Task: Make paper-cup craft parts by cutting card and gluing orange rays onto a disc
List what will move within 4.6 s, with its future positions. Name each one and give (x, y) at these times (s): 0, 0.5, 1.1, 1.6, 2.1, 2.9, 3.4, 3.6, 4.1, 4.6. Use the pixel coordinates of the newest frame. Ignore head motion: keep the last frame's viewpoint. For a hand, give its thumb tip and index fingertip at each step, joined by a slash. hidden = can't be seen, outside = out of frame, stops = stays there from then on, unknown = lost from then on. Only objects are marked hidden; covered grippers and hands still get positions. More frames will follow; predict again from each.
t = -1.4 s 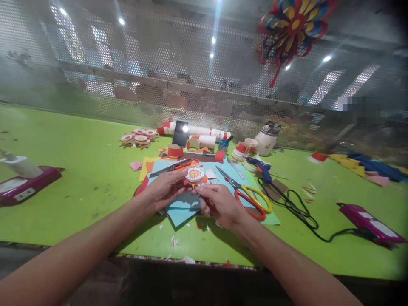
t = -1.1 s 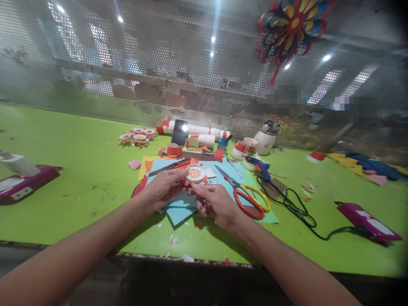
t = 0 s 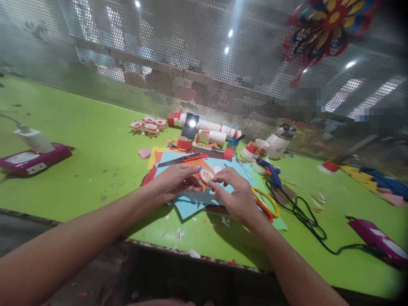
white paper disc with orange and red rays: (206, 177) (210, 173) (211, 182) (210, 184) (210, 185) (211, 187) (210, 183) stops
left hand: (205, 168)/(205, 176) (210, 179)/(208, 183) (214, 189)/(208, 193) (212, 190)/(205, 193) (210, 186)/(206, 189) (211, 190)/(206, 194) (209, 184)/(204, 187) (210, 185)/(206, 188) (212, 189)/(206, 191) (212, 190)/(207, 191)
right hand: (212, 183)/(210, 186) (216, 180)/(214, 185) (215, 182)/(219, 189) (213, 184)/(217, 191) (214, 191)/(217, 197) (212, 190)/(217, 196) (214, 191)/(214, 198) (215, 190)/(213, 195) (217, 189)/(217, 195) (217, 190)/(219, 198)

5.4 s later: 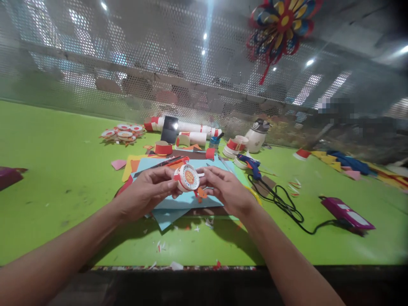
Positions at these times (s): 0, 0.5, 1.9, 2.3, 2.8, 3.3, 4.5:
white paper disc with orange and red rays: (188, 178) (196, 178) (188, 173) (174, 158) (184, 168) (185, 169) (187, 171)
left hand: (179, 183)/(179, 184) (179, 191)/(186, 183) (186, 180)/(188, 180) (175, 166)/(177, 164) (184, 177)/(185, 174) (185, 177)/(182, 172) (185, 181)/(182, 177)
right hand: (203, 170)/(197, 175) (203, 173)/(199, 171) (202, 170)/(196, 173) (194, 180)/(191, 185) (184, 186)/(189, 199) (181, 188)/(185, 198) (184, 189)/(186, 196)

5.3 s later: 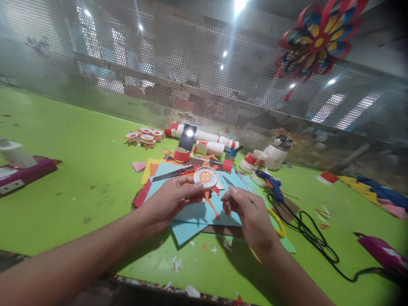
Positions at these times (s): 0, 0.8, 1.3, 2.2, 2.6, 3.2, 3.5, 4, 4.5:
white paper disc with orange and red rays: (205, 178) (214, 191) (211, 191) (208, 193) (207, 202) (209, 199) stops
left hand: (208, 187)/(207, 188) (207, 189)/(213, 195) (202, 190)/(209, 193) (203, 189)/(206, 195) (210, 198)/(206, 201) (210, 207)/(211, 209) (211, 209)/(208, 215) (210, 213)/(205, 217) (212, 201)/(207, 212)
right hand: (228, 188)/(223, 203) (221, 189)/(221, 202) (219, 191)/(219, 206) (227, 190)/(226, 197) (210, 209)/(206, 212) (215, 201)/(214, 206) (213, 204)/(211, 210) (212, 206)/(209, 214) (210, 210)/(205, 214)

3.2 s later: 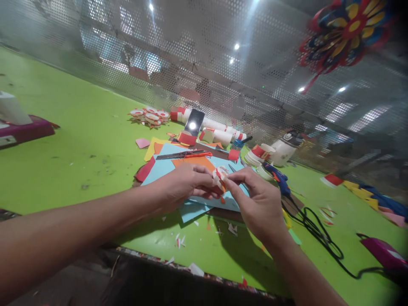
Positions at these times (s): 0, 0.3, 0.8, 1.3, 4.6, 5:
white paper disc with orange and red rays: (220, 178) (220, 177) (221, 177) (223, 176) (164, 110) (163, 108)
left hand: (221, 186)/(222, 187) (222, 188)/(219, 194) (220, 192)/(215, 195) (223, 179)/(217, 191) (166, 106)/(163, 103) (156, 81)/(151, 78)
right hand: (226, 180)/(225, 186) (224, 183)/(222, 189) (223, 186)/(219, 193) (221, 188)/(214, 193) unknown

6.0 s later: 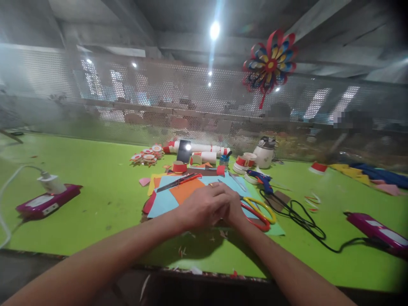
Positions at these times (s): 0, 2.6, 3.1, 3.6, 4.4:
red and white paper cup: hidden hidden hidden (219, 148) (193, 167)
left hand: (226, 204)/(227, 209) (170, 164)/(169, 173) (173, 165)/(170, 175) (173, 166)/(171, 176) (188, 165)/(192, 159)

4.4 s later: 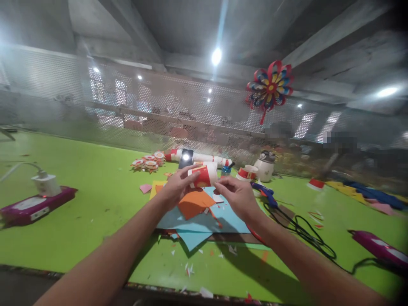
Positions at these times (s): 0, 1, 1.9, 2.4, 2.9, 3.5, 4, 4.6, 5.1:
red and white paper cup: (203, 175) (214, 186) (216, 190) (214, 191) (212, 190) (192, 172) (192, 169) (188, 167) (188, 167)
scissors with red and yellow handles: (255, 231) (255, 231) (255, 231) (255, 231) (255, 231) (248, 212) (249, 213) (238, 195) (233, 211)
left hand: (199, 172)/(201, 167) (208, 185)/(207, 171) (212, 192)/(211, 177) (213, 193)/(210, 177) (213, 191)/(209, 176) (191, 168)/(195, 167) (191, 160)/(195, 162) (190, 170)/(189, 163) (189, 168)/(190, 168)
right hand: (215, 184)/(214, 188) (216, 203)/(213, 209) (220, 200)/(216, 202) (217, 206)/(213, 200) (220, 196)/(214, 202) (254, 216)/(250, 206) (249, 216)/(249, 211) (233, 197)/(229, 195) (230, 210)/(226, 215)

